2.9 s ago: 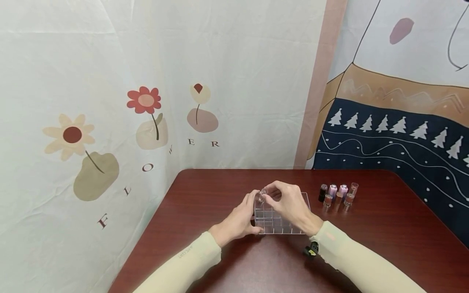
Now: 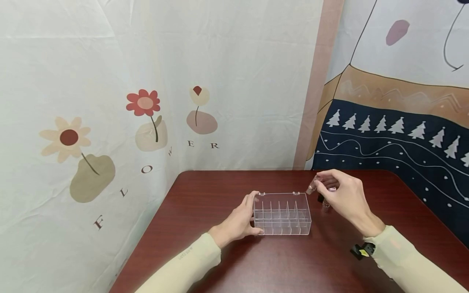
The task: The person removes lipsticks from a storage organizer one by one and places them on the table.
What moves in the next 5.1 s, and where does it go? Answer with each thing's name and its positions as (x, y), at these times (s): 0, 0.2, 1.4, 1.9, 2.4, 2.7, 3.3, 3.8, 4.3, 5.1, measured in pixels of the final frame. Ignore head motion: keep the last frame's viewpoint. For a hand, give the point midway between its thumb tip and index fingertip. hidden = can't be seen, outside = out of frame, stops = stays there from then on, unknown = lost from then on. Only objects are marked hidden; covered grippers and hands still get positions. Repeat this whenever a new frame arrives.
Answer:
clear-cased lipstick: (312, 186) (315, 185) (348, 180) (356, 183) (361, 189) (360, 194) (356, 202) stops
right hand: (310, 180) (314, 178) (349, 172) (358, 176) (361, 183) (359, 188) (356, 197) stops

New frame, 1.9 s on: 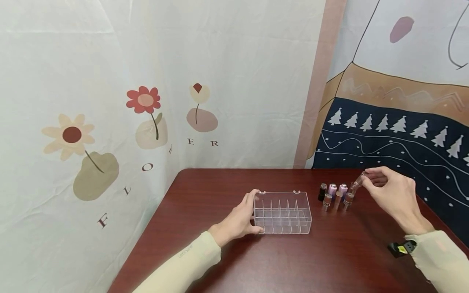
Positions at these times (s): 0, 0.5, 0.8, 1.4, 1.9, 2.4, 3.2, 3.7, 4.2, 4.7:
clear-cased lipstick: (358, 182) (362, 188) (361, 193) (357, 201) (357, 204) (357, 204) (358, 203) (357, 204) (357, 204) hidden
right hand: (359, 176) (363, 182) (361, 187) (357, 196) (357, 198) (356, 199) (357, 199) (357, 192) (349, 187) (335, 185)

